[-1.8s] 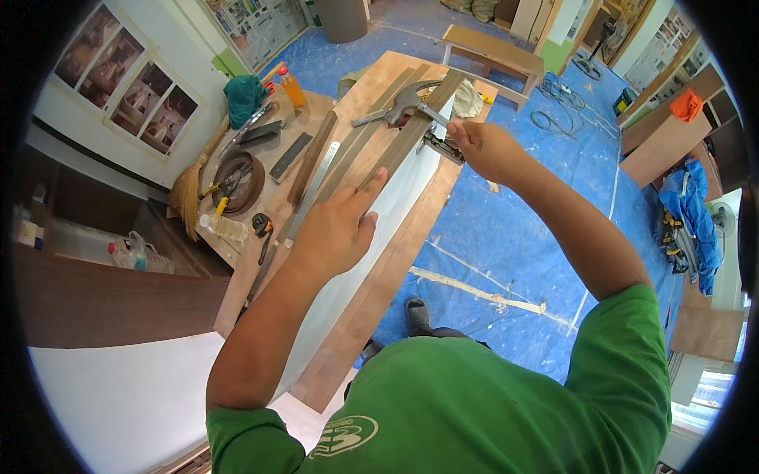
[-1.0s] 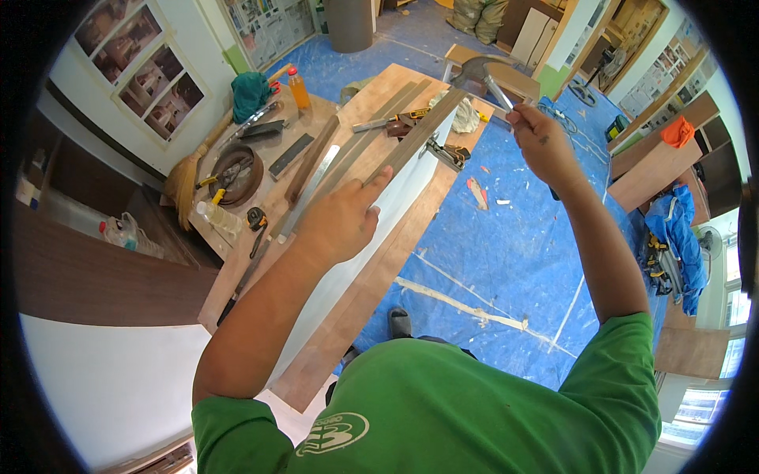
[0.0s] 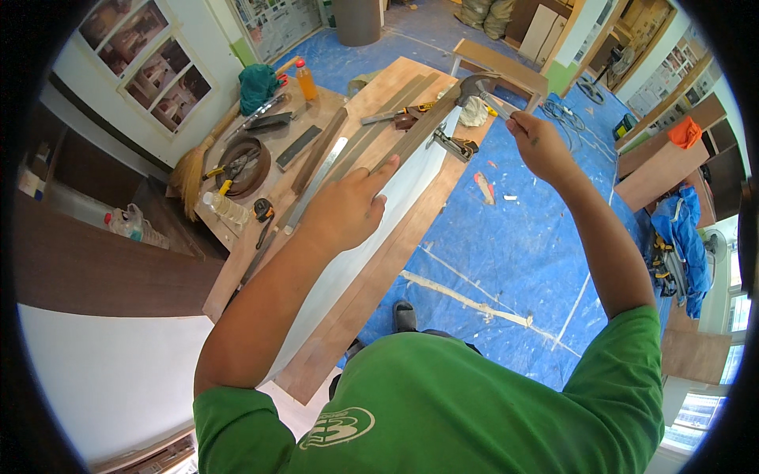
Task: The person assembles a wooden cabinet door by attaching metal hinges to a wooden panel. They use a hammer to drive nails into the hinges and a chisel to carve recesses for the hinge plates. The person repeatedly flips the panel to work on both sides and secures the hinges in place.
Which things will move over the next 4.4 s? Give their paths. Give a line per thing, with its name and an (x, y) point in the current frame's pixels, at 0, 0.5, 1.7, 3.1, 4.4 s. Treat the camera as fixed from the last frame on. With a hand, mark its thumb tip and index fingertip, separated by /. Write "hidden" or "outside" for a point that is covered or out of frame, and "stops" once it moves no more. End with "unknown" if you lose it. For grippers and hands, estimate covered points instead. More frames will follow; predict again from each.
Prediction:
claw hammer with green grip: (502, 108) (478, 134) (454, 148) (404, 209) (350, 267)
wooden cabinet door with metal hinges: (364, 222) (365, 220) (355, 220) (347, 245) (324, 277)
left hand: (378, 200)/(395, 158) (377, 199)/(394, 156) (336, 246)/(354, 209) (307, 292)/(317, 256) (271, 336)/(272, 324)
right hand: (508, 124)/(513, 130) (491, 150)/(494, 151) (475, 173)/(464, 148) (441, 227)/(418, 202) (387, 289)/(353, 262)

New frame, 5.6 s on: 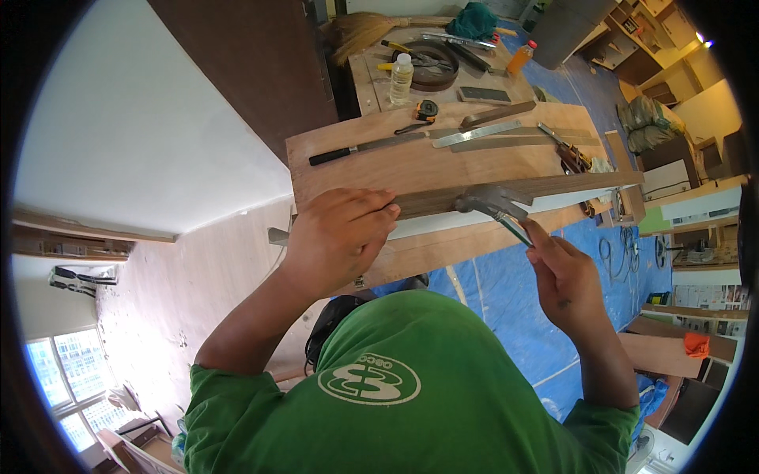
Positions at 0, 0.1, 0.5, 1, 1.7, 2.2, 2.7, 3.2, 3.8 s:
claw hammer with green grip: (512, 226) (522, 224) (503, 222) (451, 231) (393, 229) (519, 177) (487, 205) (473, 208) (460, 206)
wooden cabinet door with metal hinges: (447, 212) (448, 214) (462, 208) (474, 203) (476, 200) (478, 200) (489, 192) stops
left hand: (387, 226)/(392, 213) (388, 227)/(393, 215) (320, 236)/(315, 212) (317, 240)/(312, 212) (321, 243)/(310, 211) (315, 239)/(310, 209) (310, 236)/(316, 214) (531, 443)/(557, 403) unknown
right hand: (536, 256)/(527, 220) (534, 255)/(526, 217) (524, 250)/(512, 214) (482, 249)/(459, 212) (430, 251)/(392, 212) (492, 213)/(490, 186) (482, 229)/(487, 186) (473, 236)/(479, 187) (466, 236)/(469, 185)

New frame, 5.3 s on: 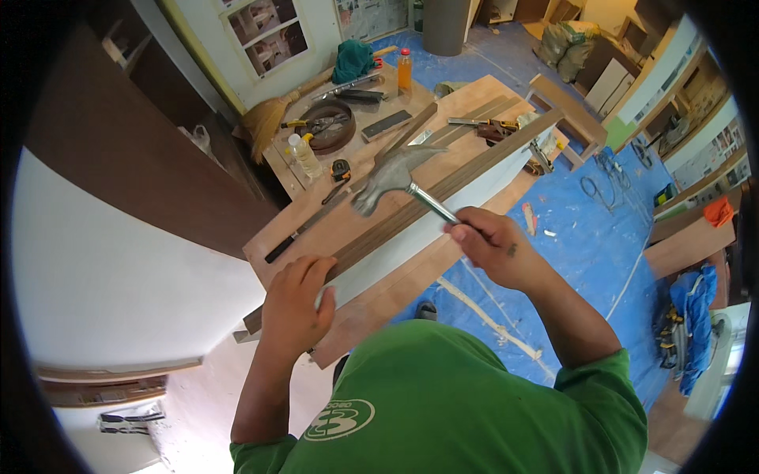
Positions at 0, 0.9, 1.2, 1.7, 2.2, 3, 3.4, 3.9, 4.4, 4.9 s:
claw hammer with green grip: (434, 205) (490, 177) (516, 153) (554, 121) (606, 191) (548, 105) (545, 104) (572, 94) (545, 105) (517, 128)
wooden cabinet door with metal hinges: (421, 219) (458, 221) (462, 220) (466, 215) (458, 201) (461, 204) (458, 207) (459, 209) (456, 218) (452, 224)
left hand: (329, 291)/(331, 260) (377, 272)/(354, 266) (376, 278)/(354, 267) (377, 279)/(354, 266) (367, 274)/(345, 263) (369, 275)/(349, 249) (369, 276)/(348, 253) (369, 278)/(347, 254) (380, 281)/(352, 248) (383, 280)/(355, 236)
right hand: (450, 235)/(447, 237) (503, 193)/(520, 215) (526, 165)/(543, 188) (561, 128)/(572, 151) (609, 188)/(609, 204) (555, 110)/(563, 129) (552, 114)/(562, 128) (579, 100)/(581, 120) (552, 109)/(563, 129) (526, 133)/(540, 152)

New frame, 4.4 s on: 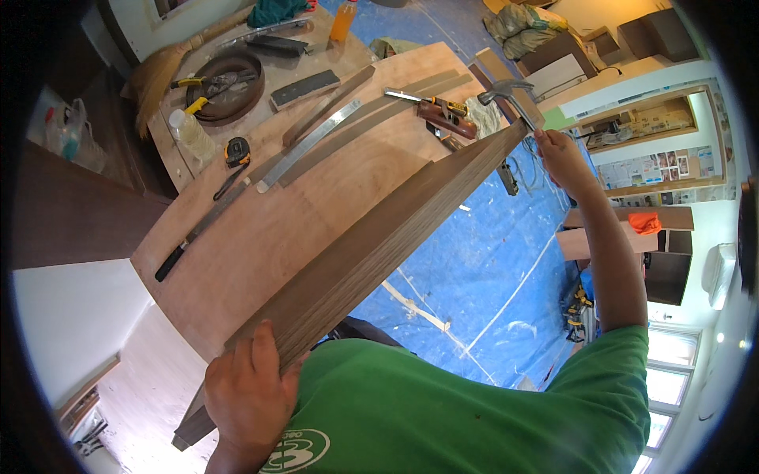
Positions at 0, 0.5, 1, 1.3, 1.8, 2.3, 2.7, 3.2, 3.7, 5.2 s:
claw hammer with green grip: (527, 121) (492, 149) (402, 234) (486, 154) (428, 194) (455, 179) (479, 157) (490, 146) (448, 211) (233, 424)
wooden cabinet door with metal hinges: (382, 232) (368, 249) (367, 252) (360, 256) (357, 260) (339, 287) (338, 276) (295, 328) (246, 362) (211, 367)
left hand: (303, 360)/(262, 324) (307, 360)/(265, 314) (298, 355)/(262, 312) (297, 354)/(262, 314) (303, 352)/(263, 319) (278, 366)/(242, 339) (214, 418)/(182, 396) (209, 418)/(154, 395) (228, 414)/(199, 404) (241, 418)/(219, 407)
right hand: (535, 130)/(539, 155) (504, 163)/(511, 185) (429, 260)/(447, 273) (496, 172)/(502, 186) (443, 224)/(462, 243) (466, 212)/(467, 217) (485, 173)/(488, 193) (489, 148)/(496, 180) (447, 213)/(460, 251) (229, 441)/(259, 454)

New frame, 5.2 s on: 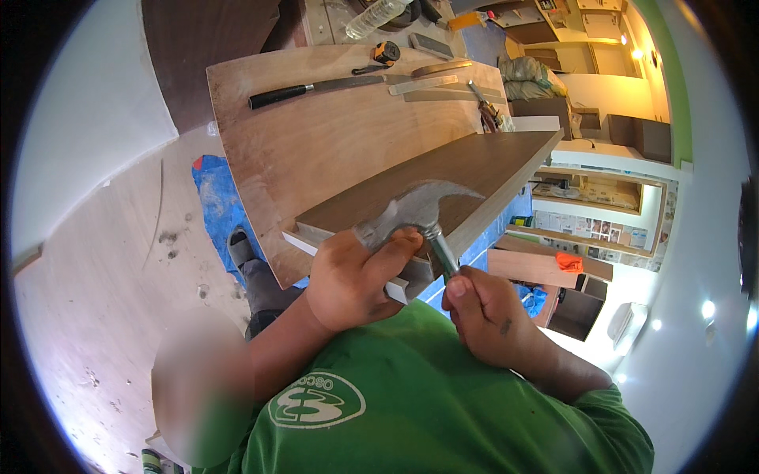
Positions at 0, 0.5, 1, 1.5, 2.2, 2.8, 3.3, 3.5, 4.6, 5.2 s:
claw hammer with green grip: (447, 257) (443, 271) (502, 211) (531, 167) (549, 161) (463, 252) (490, 161) (496, 134) (485, 92) (492, 92)
wooden cabinet door with metal hinges: (451, 185) (454, 191) (452, 193) (458, 186) (480, 200) (480, 163) (424, 134) (416, 119) (397, 136) (458, 156)
left hand: (399, 274)/(409, 244) (401, 281)/(409, 257) (412, 281)/(416, 249) (403, 278)/(411, 247) (395, 269)/(404, 246) (337, 254)/(327, 221) (301, 291)/(266, 246) (294, 302)/(245, 268) (288, 318)/(246, 294) (232, 323)/(236, 284)
right hand: (450, 276)/(451, 303) (446, 293)/(451, 303) (502, 226)/(499, 254) (531, 169)/(528, 199) (552, 152)/(543, 169) (456, 243)/(453, 253) (488, 163)/(486, 165) (494, 139)/(492, 138) (491, 95)/(488, 95) (502, 128)/(489, 131)

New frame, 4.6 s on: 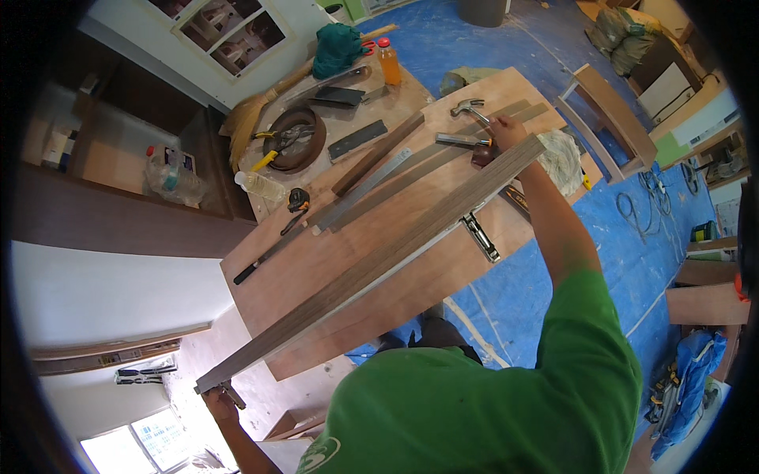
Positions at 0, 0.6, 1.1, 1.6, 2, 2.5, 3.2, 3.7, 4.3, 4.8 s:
wooden cabinet door with metal hinges: (397, 244) (388, 276) (393, 323) (321, 311) (328, 283) (328, 272) (322, 292) (354, 272) (402, 247) (405, 248)
left hand: (218, 387)/(208, 373) (214, 382)/(228, 370) (247, 393)/(258, 385) (174, 382)/(186, 361) (173, 354)/(188, 349) (201, 358)/(207, 348) (222, 358)/(227, 342) (235, 366)/(237, 359) (322, 312)/(313, 266) (324, 312)/(313, 265)
right hand: (495, 123)/(496, 124) (509, 175)/(499, 188) (516, 205)/(508, 206) (531, 113)/(511, 95) (484, 117)/(461, 120) (490, 119)/(467, 117) (498, 131)/(483, 125) (512, 143)/(495, 138) (499, 158)/(479, 154) (518, 202)/(503, 210)

